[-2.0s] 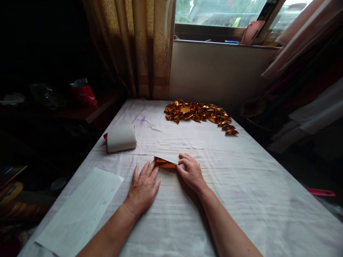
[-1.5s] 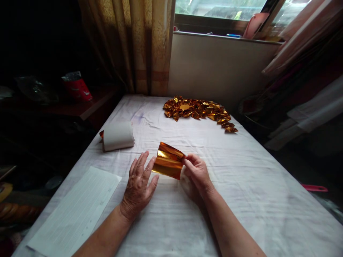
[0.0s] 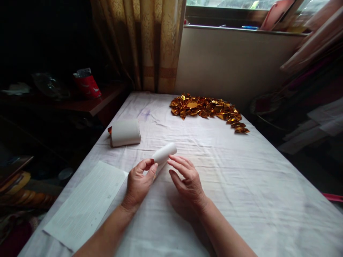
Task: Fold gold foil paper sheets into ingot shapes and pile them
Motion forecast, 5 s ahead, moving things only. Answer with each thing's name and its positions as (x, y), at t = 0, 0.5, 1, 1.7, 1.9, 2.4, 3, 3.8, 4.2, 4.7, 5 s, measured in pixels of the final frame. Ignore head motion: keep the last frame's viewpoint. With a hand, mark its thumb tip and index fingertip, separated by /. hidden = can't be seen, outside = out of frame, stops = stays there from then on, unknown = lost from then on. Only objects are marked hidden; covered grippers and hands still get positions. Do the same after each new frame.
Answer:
gold foil paper sheet with white back: (163, 154) (167, 158) (168, 161) (167, 162) (166, 163) (166, 163) (166, 162) (166, 162) (167, 162) (166, 161) (168, 149)
left hand: (156, 164)/(155, 163) (153, 163)/(153, 162) (154, 164)/(154, 162) (157, 168)/(157, 168) (157, 170)/(155, 172) (156, 168)/(153, 167) (170, 185)/(173, 175) (169, 185)/(171, 172) (164, 181)/(167, 172) (161, 185)/(162, 172) (167, 169)/(165, 158)
right hand: (173, 170)/(166, 162) (182, 163)/(179, 160) (180, 165)/(177, 167) (180, 170)/(177, 171) (178, 172)/(177, 172) (178, 167)/(178, 172) (178, 167)/(178, 172) (174, 169)/(176, 168) (179, 169)/(176, 169) (179, 167)/(176, 165) (180, 153)/(178, 152)

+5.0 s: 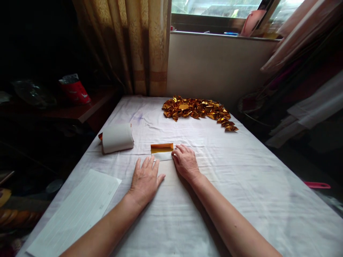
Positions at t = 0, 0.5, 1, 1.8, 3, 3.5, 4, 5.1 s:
left hand: (162, 173)/(159, 161) (164, 169)/(160, 156) (172, 168)/(171, 157) (155, 156)/(153, 156) (154, 155)/(157, 154) (152, 148)/(151, 149) (155, 152)/(158, 147) (164, 166)/(164, 155)
right hand: (174, 155)/(172, 154) (165, 167)/(163, 154) (172, 165)/(171, 153) (173, 155)/(172, 146) (174, 154)/(170, 152) (172, 147)/(172, 153) (173, 149)/(174, 155) (179, 164)/(168, 155)

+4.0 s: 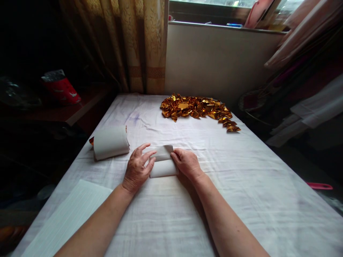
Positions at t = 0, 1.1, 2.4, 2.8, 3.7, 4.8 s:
left hand: (153, 158)/(156, 152) (163, 173)/(164, 160) (161, 168)/(161, 165) (153, 159)/(154, 154) (162, 170)/(163, 159) (165, 173)/(164, 159)
right hand: (172, 154)/(174, 159) (179, 170)/(167, 160) (171, 163)/(169, 167) (171, 157)/(168, 158) (170, 154)/(170, 156) (171, 154)/(170, 156)

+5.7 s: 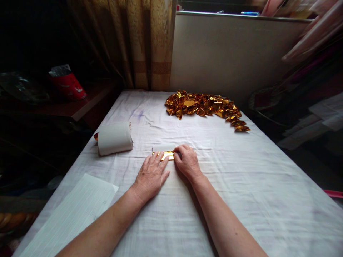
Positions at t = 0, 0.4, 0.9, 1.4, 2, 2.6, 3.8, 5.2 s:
gold foil paper sheet with white back: (166, 154) (165, 154) (166, 154) (165, 154) (164, 154) (170, 169) (170, 165) (169, 165)
left hand: (167, 171)/(168, 157) (168, 171)/(168, 158) (168, 171)/(168, 157) (159, 176)/(160, 159) (159, 175)/(160, 159) (170, 188)/(172, 177) (162, 173)/(161, 174) (159, 169)/(161, 170)
right hand: (176, 153)/(173, 153) (177, 152)/(174, 147) (171, 169)/(170, 155) (172, 170)/(172, 156) (166, 171)/(165, 157) (177, 173)/(175, 162) (169, 172)/(170, 175) (170, 172)/(169, 173)

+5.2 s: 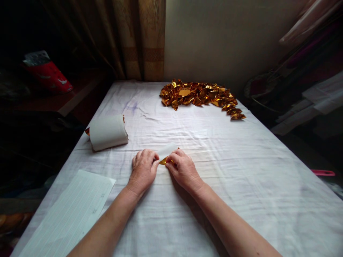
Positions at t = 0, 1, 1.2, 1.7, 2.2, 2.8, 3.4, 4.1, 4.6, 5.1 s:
gold foil paper sheet with white back: (166, 156) (173, 157) (174, 156) (169, 159) (170, 164) (170, 161) (170, 161) (171, 160) (169, 161) (168, 168)
left hand: (156, 161)/(158, 161) (171, 167)/(169, 166) (171, 161)/(167, 165) (161, 162)/(160, 167) (167, 168)/(163, 165) (168, 168)/(164, 165) (171, 167)/(165, 166) (170, 168)/(166, 166) (169, 166)/(165, 161) (162, 169)/(165, 164)
right hand: (167, 163)/(167, 164) (182, 162)/(175, 160) (182, 164)/(174, 158) (174, 165)/(174, 167) (178, 171)/(176, 171) (178, 163)/(179, 167) (177, 162)/(180, 166) (180, 160)/(179, 162) (178, 170)/(172, 166) (173, 174)/(173, 166)

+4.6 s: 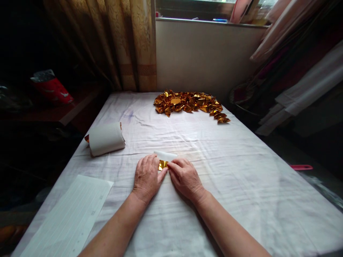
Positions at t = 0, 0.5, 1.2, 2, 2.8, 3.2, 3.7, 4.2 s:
gold foil paper sheet with white back: (163, 162) (163, 168) (166, 170) (163, 162) stops
left hand: (163, 167)/(160, 162) (157, 169)/(160, 165) (161, 173)/(160, 170) (157, 165)/(157, 163) (157, 164)/(159, 161) (156, 165)/(160, 162) (154, 167)/(159, 163) (153, 177)/(156, 169)
right hand: (171, 169)/(166, 166) (167, 174)/(167, 167) (167, 176)/(168, 168) (170, 160)/(171, 161) (168, 162)/(164, 154) (165, 172)/(164, 157) stops

